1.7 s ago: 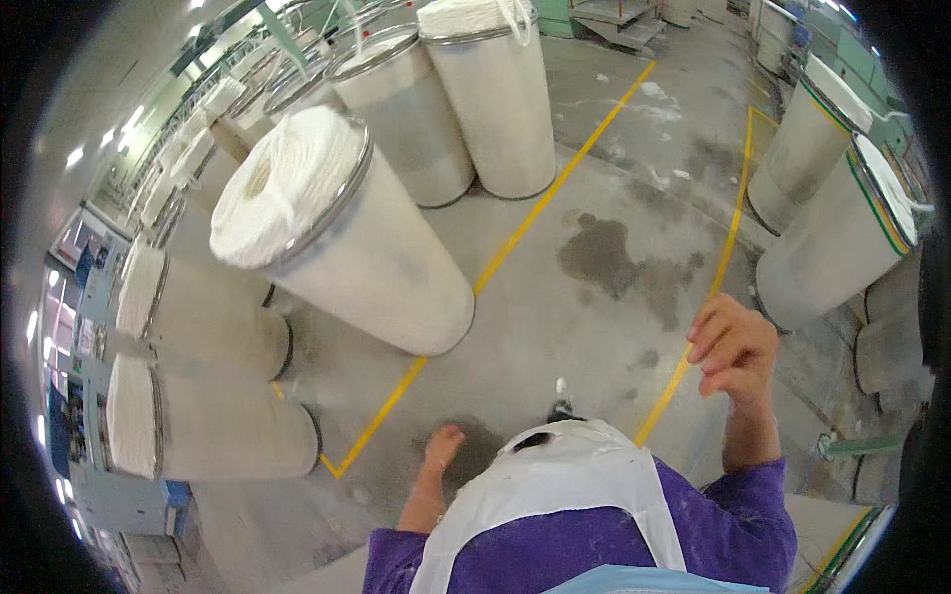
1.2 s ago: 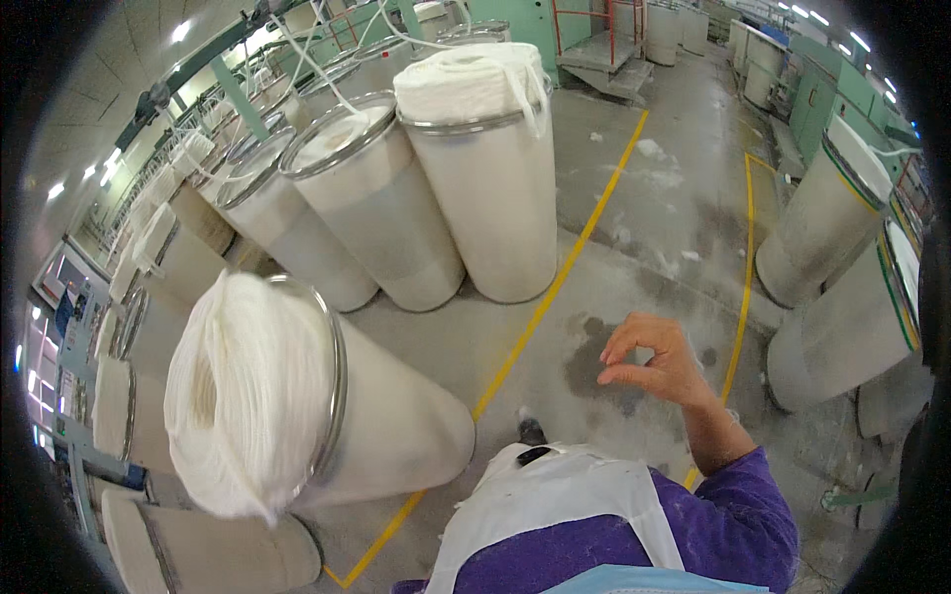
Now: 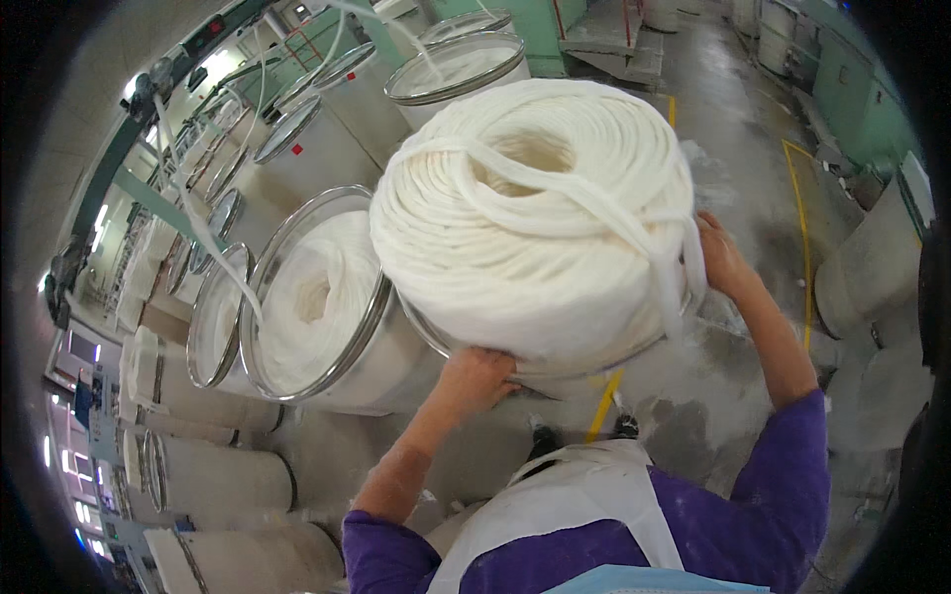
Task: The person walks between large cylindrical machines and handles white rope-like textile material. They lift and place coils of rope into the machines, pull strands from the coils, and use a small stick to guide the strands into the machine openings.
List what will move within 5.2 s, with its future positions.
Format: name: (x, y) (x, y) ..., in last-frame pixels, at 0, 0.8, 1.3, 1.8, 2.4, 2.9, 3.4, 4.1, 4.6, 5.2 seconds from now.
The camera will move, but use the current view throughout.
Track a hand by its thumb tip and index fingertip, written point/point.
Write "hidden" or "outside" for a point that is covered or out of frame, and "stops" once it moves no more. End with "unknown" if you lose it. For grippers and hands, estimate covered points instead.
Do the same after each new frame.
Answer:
full can of coiled white sliver: (535, 245) (616, 227) (587, 148) (577, 111) (580, 116) (603, 86) (630, 75) (626, 83) stops
white sliver lead strand: (594, 200) (594, 200) (594, 200) (594, 200) (594, 200) hidden hidden outside outside (496, 2)
left hand: (511, 390)/(505, 375) (482, 302)/(489, 275) (528, 178)/(521, 166) (528, 112)/(527, 98) (504, 94)/(513, 87) (529, 71)/(531, 64) (568, 53)/(566, 47) (533, 50)/(534, 42) (459, 71)/(458, 67) (431, 83)/(433, 80)
right hand: (690, 256)/(677, 236) (707, 295)/(712, 265) (682, 133)/(675, 112) (583, 106)/(591, 95) (608, 109)/(603, 95) (620, 82)/(622, 74) (629, 58)/(632, 46) outside (570, 3)/(572, 1) (506, 7)/(505, 7)

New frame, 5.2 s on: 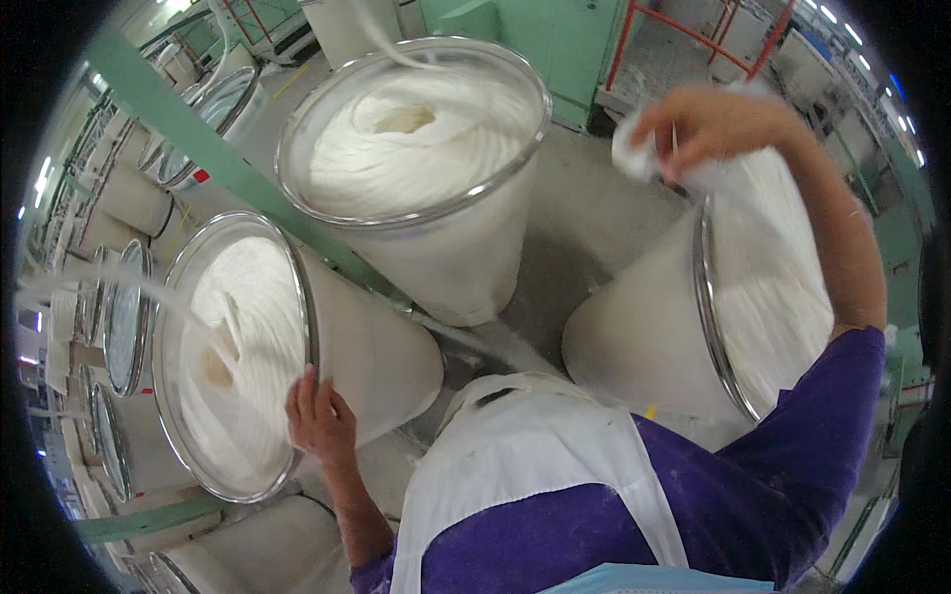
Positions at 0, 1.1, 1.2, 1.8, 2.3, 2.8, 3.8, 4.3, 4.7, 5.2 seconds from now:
partly filled can with metal rim: (426, 178) (426, 178) (426, 178) (426, 178) (425, 183) (448, 223) (434, 193) (423, 201) (433, 177) (439, 167)
loose coil of white sliver: (416, 146) (415, 136) (422, 141) (414, 134) (417, 146) (436, 185) (434, 160) (433, 145) (429, 152) (419, 140)
left hand: (323, 388)/(327, 382) (428, 244)/(423, 252) (448, 253)/(442, 266) (418, 167)/(425, 155) (414, 187)/(433, 173) (334, 215)/(335, 214) (454, 249)/(453, 216) (330, 222)/(328, 203) (462, 276)/(462, 282) (489, 195)/(481, 192)
right hand: (660, 162)/(638, 128) (456, 194)/(443, 195) (457, 196)/(444, 199) (461, 126)/(465, 132) (525, 194)/(535, 171) (501, 277)/(511, 269) (566, 233)/(564, 200) (448, 275)/(475, 285) (432, 264)/(429, 262) (541, 205)/(550, 197)

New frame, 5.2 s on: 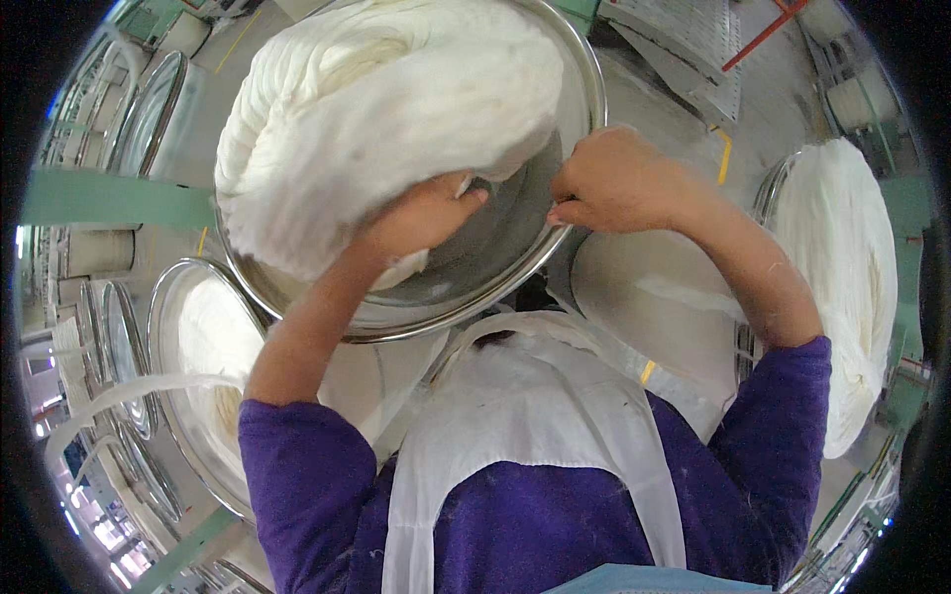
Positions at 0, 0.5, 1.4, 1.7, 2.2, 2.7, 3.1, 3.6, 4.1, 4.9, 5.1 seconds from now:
partly filled can with metal rim: (416, 178) (405, 183) (405, 183) (395, 190) (398, 195) (414, 181) (409, 174) (412, 181) (419, 181) stops
loose coil of white sliver: (383, 122) (368, 136) (374, 130) (369, 135) (397, 127) (397, 151) (390, 135) (349, 104) (347, 112) (357, 118) (357, 117)
left hand: (490, 194)/(479, 178) (465, 253)/(468, 228) (449, 202)/(409, 221) (447, 199)/(403, 220) (334, 215)/(328, 205) (367, 329)/(362, 326) (506, 252)/(494, 255) (421, 158)/(402, 159) (416, 149)/(403, 136) (429, 170)/(412, 141) (420, 156)/(410, 126)
right hand: (566, 221)/(576, 201) (500, 190)/(503, 157) (500, 214)/(521, 180) (575, 214)/(578, 177) (512, 310)/(530, 268) (474, 274)/(475, 257) (439, 264)/(436, 257) (444, 300)/(436, 281) (489, 226)/(481, 201) (480, 130)/(458, 132) (493, 171)/(462, 152)

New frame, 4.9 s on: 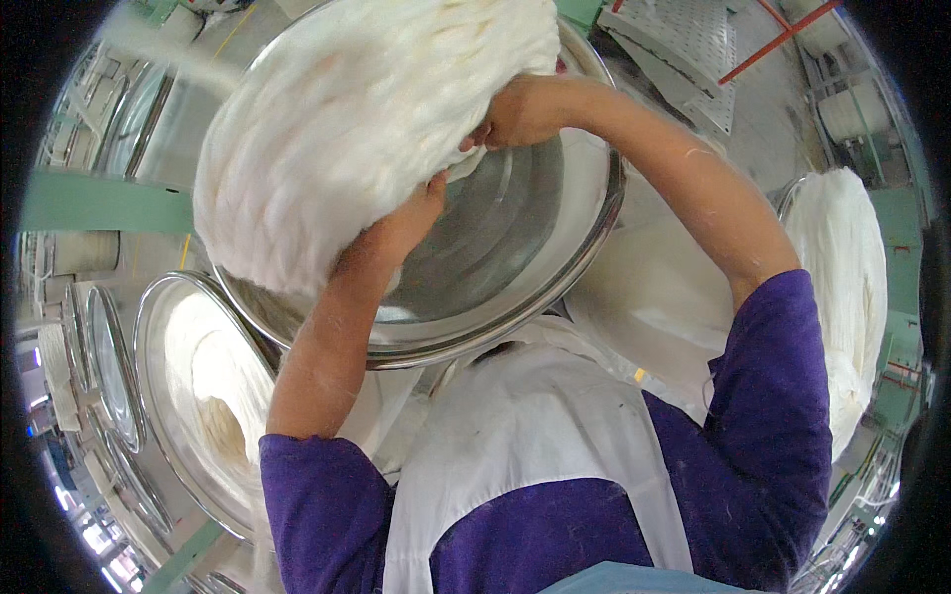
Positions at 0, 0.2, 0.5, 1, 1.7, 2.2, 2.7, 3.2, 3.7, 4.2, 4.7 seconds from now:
loose coil of white sliver: (364, 126) (365, 125) (365, 123) (367, 128) (432, 203) stops
white sliver tail strand: hidden hidden hidden (496, 257) (595, 372) (537, 291) (537, 291) (537, 291) (537, 291) (537, 291) (547, 286)
white sliver lead strand: hidden hidden hidden hidden (840, 357) (855, 357) (837, 399) (741, 396) (730, 378) (694, 333) (772, 331)
left hand: (437, 184)/(418, 152) (431, 170)/(420, 137) (424, 177)/(423, 141) (444, 171)/(425, 139) (603, 260)/(607, 228) (767, 363)/(769, 311) (774, 485)/(762, 468) (595, 419)/(589, 406) (625, 414)/(635, 417) (554, 368)/(538, 338) (577, 326)/(577, 309)
right hand: (497, 146)/(471, 146) (507, 190)/(475, 168) (507, 194)/(494, 173) (579, 305)/(592, 286) (743, 507)/(753, 477) (860, 436)/(865, 421) (900, 415)/(890, 410) (891, 365)/(903, 353) (565, 446)/(566, 425) (631, 436)/(617, 438) (613, 430)/(614, 426)

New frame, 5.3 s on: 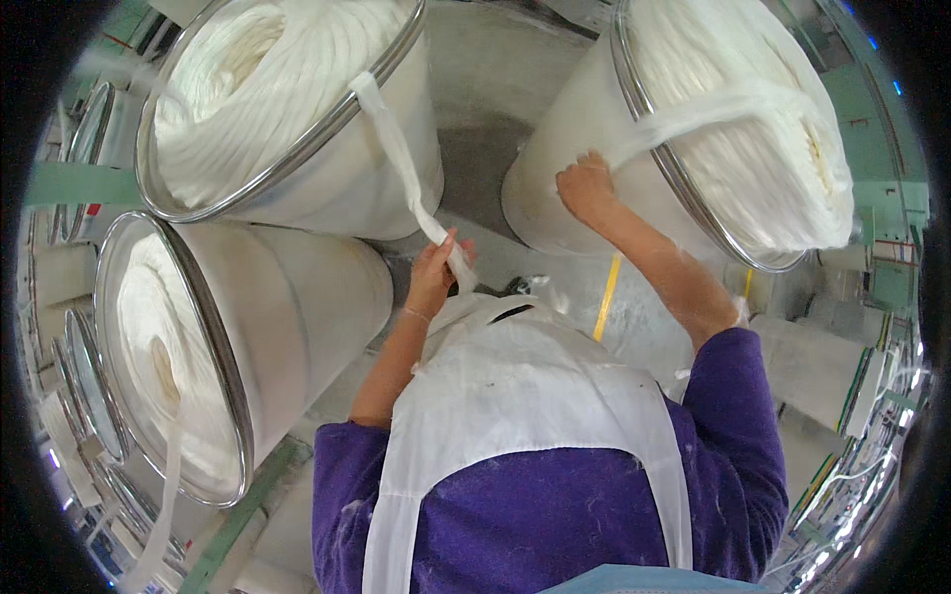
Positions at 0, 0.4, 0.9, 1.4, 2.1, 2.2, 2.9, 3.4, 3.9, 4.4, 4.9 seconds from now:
thin wooden stick: hidden hidden hidden hidden hidden hidden (494, 313) (500, 138) (485, 79) (468, 74) (429, 61)
white sliver tail strand: (409, 178) (434, 174) (417, 162) (408, 155) (393, 134) (391, 137) (370, 145) (410, 146) (412, 142) (409, 130) (405, 120)
white sliver lead strand: (676, 122) (670, 165) (675, 170) (677, 170) (682, 180) (656, 174) (593, 208) (736, 175) (659, 197) (661, 193) (647, 193)
left hand: (450, 242)/(456, 235) (472, 206)/(482, 186) (487, 219)/(490, 196) (465, 202)/(488, 195) (474, 175)/(470, 135) (480, 166)/(480, 127) (416, 177)/(418, 137) (529, 198)/(547, 167) (551, 216)/(548, 191) (547, 210)/(560, 191) (528, 186)/(549, 179)
right hand: (564, 195)/(572, 184) (527, 178)/(521, 189) (515, 225)/(527, 194) (519, 219)/(519, 214) (500, 298)/(501, 262) (469, 342)/(456, 320) (521, 316)/(513, 302) (432, 76)/(451, 120) (480, 114)/(454, 82) (484, 137)/(456, 92) (453, 149)/(437, 115)

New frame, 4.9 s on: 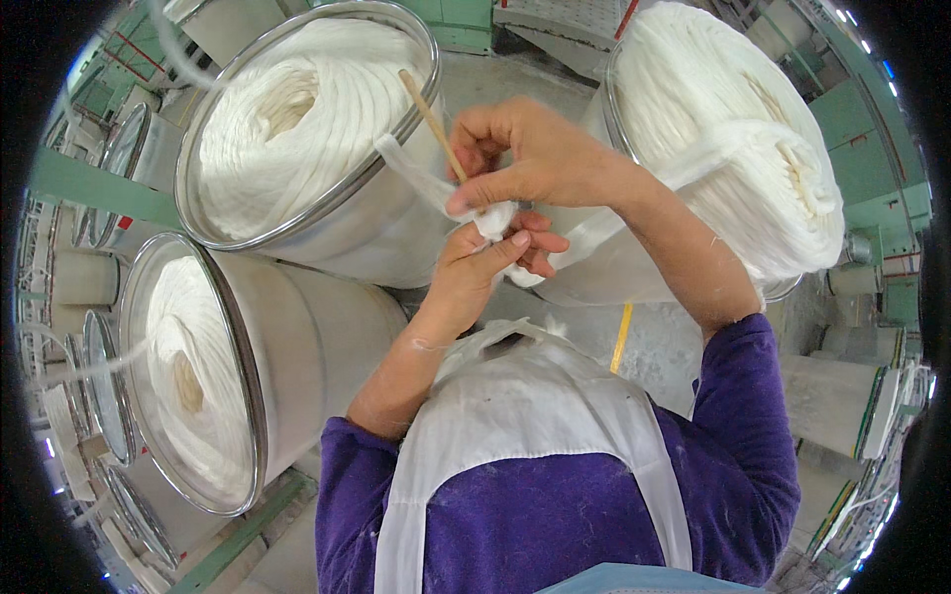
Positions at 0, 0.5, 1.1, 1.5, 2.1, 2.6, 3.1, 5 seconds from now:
thin wooden stick: (437, 131) (445, 141) (500, 149) (463, 142) (461, 312) (445, 454) hidden hidden
white sliver tail strand: (419, 178) (414, 164) (428, 198) (458, 221) (423, 202) (423, 202) (423, 202) hidden
white sliver lead strand: (602, 230) (578, 231) (567, 255) (548, 275) (610, 276) (610, 276) (610, 276) hidden
left hand: (521, 233)/(540, 227) (514, 228)/(531, 223) (496, 259)/(511, 269) (481, 303)/(487, 307) (500, 407)/(489, 394) (450, 465)/(439, 449) (271, 474)/(263, 476) (269, 459)/(259, 451)
right hand: (455, 203)/(444, 174) (445, 187)/(457, 175) (414, 110)/(401, 121) (425, 146)/(449, 153) (439, 330)/(439, 326) (468, 448)/(456, 449) (279, 380)/(263, 352) (313, 463)/(315, 442)

